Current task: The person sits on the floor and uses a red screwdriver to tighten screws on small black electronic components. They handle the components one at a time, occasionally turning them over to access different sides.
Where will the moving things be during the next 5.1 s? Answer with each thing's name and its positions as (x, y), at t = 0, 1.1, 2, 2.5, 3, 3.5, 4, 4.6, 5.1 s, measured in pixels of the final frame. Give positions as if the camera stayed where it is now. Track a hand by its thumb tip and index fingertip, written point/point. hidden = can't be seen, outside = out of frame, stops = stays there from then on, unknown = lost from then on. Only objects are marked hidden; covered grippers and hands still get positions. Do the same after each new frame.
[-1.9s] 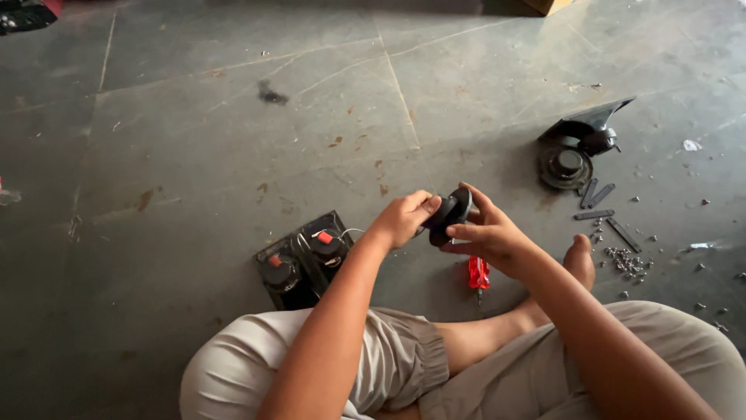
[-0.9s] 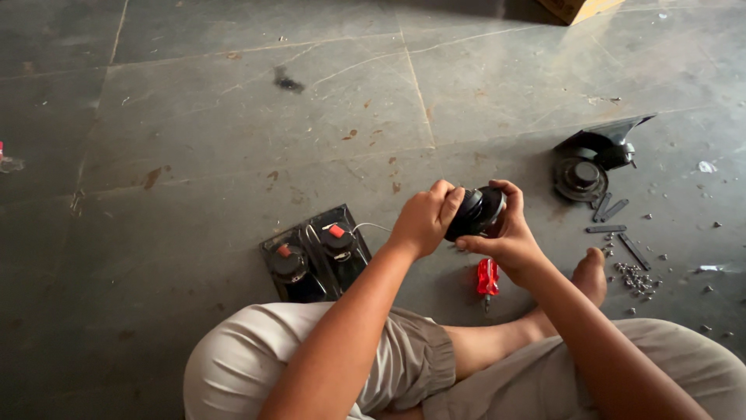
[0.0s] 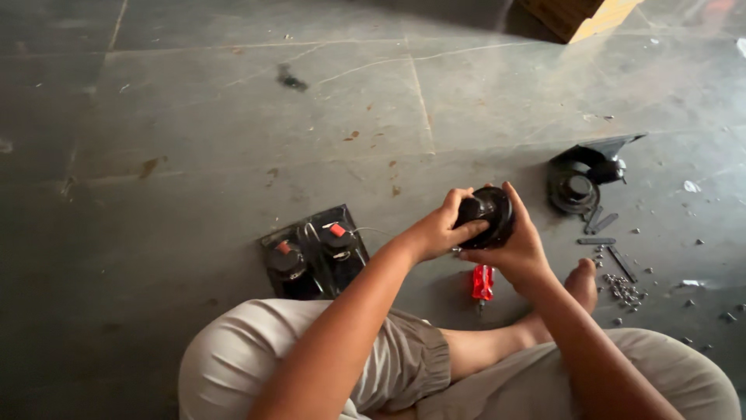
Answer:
round black speaker driver: (485, 217) (475, 203) (470, 204) (438, 242) (451, 237) (450, 245) (450, 251) (453, 244) (443, 248)
red stubby screwdriver: (483, 283) (483, 283) (483, 283) (486, 287) (466, 282) (462, 285) (473, 233) (482, 232) (475, 234)
left hand: (482, 228)/(469, 195) (465, 194)/(461, 188) (472, 219)/(456, 188) (444, 251)/(433, 220) (447, 250)/(450, 223) (446, 256)/(445, 236) (446, 252)/(442, 236) (443, 256)/(453, 229) (435, 251)/(441, 233)
right hand: (466, 254)/(505, 182) (464, 241)/(491, 177) (459, 246)/(472, 195) (473, 277)/(507, 262) (466, 278)/(461, 247) (461, 289)/(458, 265) (480, 224)/(485, 225) (474, 237)/(485, 233) (463, 245)/(474, 236)

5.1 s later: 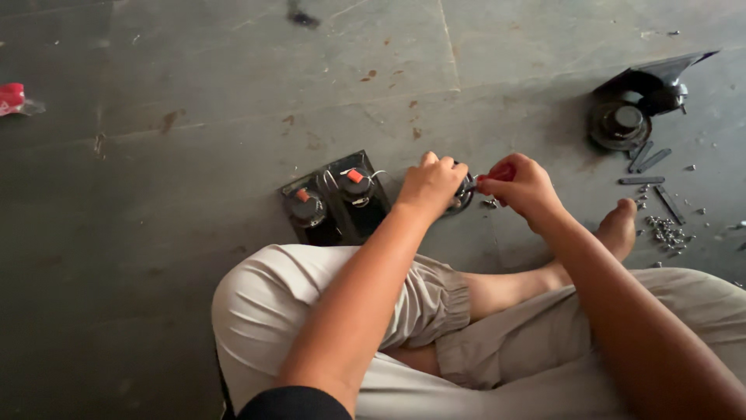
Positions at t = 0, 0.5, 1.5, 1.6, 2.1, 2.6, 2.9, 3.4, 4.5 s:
round black speaker driver: (459, 189) (454, 192) (450, 201) (452, 202) (455, 200) stops
red stubby screwdriver: (497, 175) (487, 179) (468, 189) (467, 190) (465, 187) (469, 188) (470, 181) (476, 173) (474, 183)
left hand: (451, 192)/(457, 174) (447, 195)/(450, 178) (445, 203)/(447, 183) (446, 204)/(449, 184) (449, 197)/(451, 183) (450, 201)/(452, 179) (453, 202)/(450, 178) (451, 205)/(450, 177) (461, 206)/(458, 178)
right hand: (480, 185)/(492, 176) (469, 186)/(487, 178) (473, 179)/(481, 171) (469, 179)/(478, 170) (465, 188)/(477, 173) (467, 178)/(486, 174) (472, 192)/(469, 170) (467, 178)/(472, 155) (472, 197)/(475, 165)

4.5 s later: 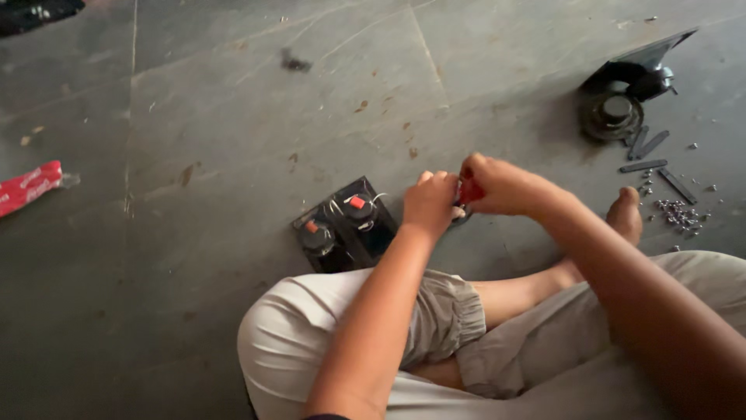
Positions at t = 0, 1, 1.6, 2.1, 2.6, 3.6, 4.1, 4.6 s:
red stubby screwdriver: (469, 190) (468, 187) (464, 190) (466, 194) (463, 171) (462, 179) (468, 177) (465, 184)
right hand: (470, 203)/(468, 173) (463, 184)/(465, 175) (457, 177)/(471, 173) (459, 181)/(474, 168) (456, 182)/(455, 161) (461, 190)/(453, 167) (462, 189)/(458, 163) (462, 196)/(463, 172)

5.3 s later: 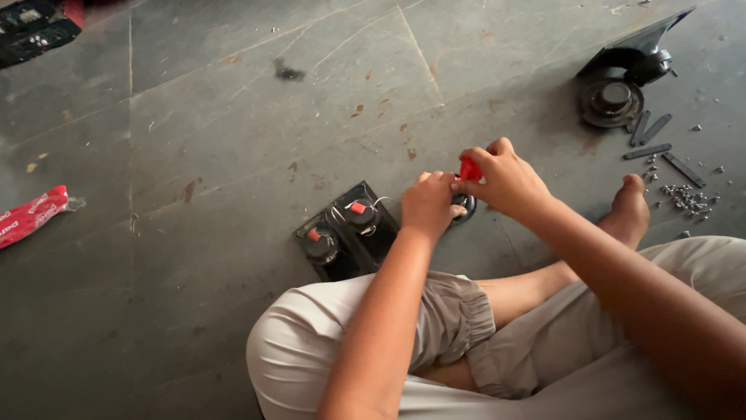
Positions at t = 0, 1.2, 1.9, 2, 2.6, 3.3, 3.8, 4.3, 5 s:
round black speaker driver: (463, 203) (466, 204) (465, 203) (465, 203) (464, 201) (446, 209) (434, 216) (440, 214) (457, 177)
red stubby screwdriver: (470, 170) (475, 176) (475, 175) (473, 176) (467, 185) (460, 196) (453, 202) (458, 205) (479, 156)
left hand: (464, 213)/(453, 185) (467, 214)/(453, 187) (466, 214)/(453, 187) (466, 214)/(452, 187) (466, 213)/(455, 185) (448, 222)/(442, 186) (431, 223)/(427, 201) (431, 210)/(432, 195) (461, 189)/(452, 162)
right hand: (459, 187)/(467, 159) (465, 186)/(459, 162) (471, 183)/(462, 158) (468, 192)/(462, 166) (469, 182)/(481, 177) (446, 193)/(466, 191) (443, 202)/(451, 193) (441, 204)/(464, 201) (478, 165)/(478, 148)

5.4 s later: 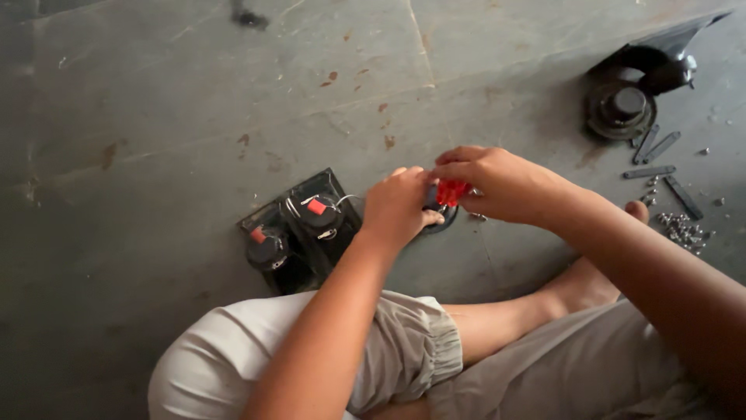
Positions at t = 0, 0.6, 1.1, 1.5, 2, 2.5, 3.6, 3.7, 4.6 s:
round black speaker driver: (436, 208) (438, 213) (437, 214) (437, 215) (437, 215) (437, 214) (444, 210) (440, 213) (595, 197)
red stubby screwdriver: (452, 190) (452, 198) (423, 210) (424, 220) (418, 214) (418, 209) (652, 209) outside hidden
left hand: (442, 222)/(436, 187) (443, 228)/(436, 192) (439, 230)/(427, 195) (438, 229)/(424, 196) (437, 231)/(426, 194) (439, 228)/(426, 194) (454, 273)/(448, 189) (450, 262)/(443, 185) (655, 243)/(634, 156)
right hand: (459, 202)/(432, 176) (465, 204)/(446, 171) (440, 207)/(442, 166) (441, 207)/(437, 185) (438, 207)/(429, 186) (441, 200)/(436, 160) (628, 138)/(627, 117) (741, 164)/(735, 142) outside

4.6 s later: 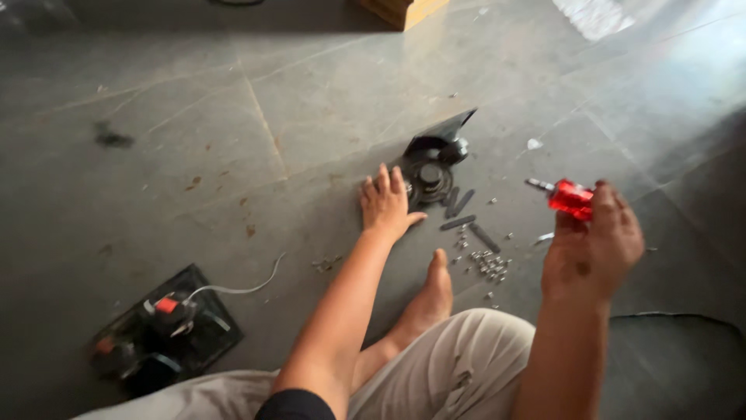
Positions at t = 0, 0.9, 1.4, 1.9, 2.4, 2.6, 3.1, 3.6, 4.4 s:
round black speaker driver: (390, 196) (399, 170) stops
red stubby screwdriver: (571, 198) (365, 268) (373, 293) (348, 296) stops
black horn tweeter with white wire: (181, 321) (225, 277) (247, 278) (260, 277) (280, 275) stops
left hand: (423, 216)/(393, 165) (205, 308)/(200, 261) (256, 274)/(221, 273) (256, 289)/(256, 244) (292, 289)/(273, 263) (289, 290)/(273, 259) (290, 300)/(281, 258) stops
right hand: (605, 190)/(601, 185) (390, 234)/(393, 221) (386, 268)/(385, 257) (348, 234)/(339, 209) (334, 227)/(339, 221) (334, 221)/(336, 217) (325, 246)/(324, 237) (305, 262)/(303, 251) (304, 268)/(298, 259)

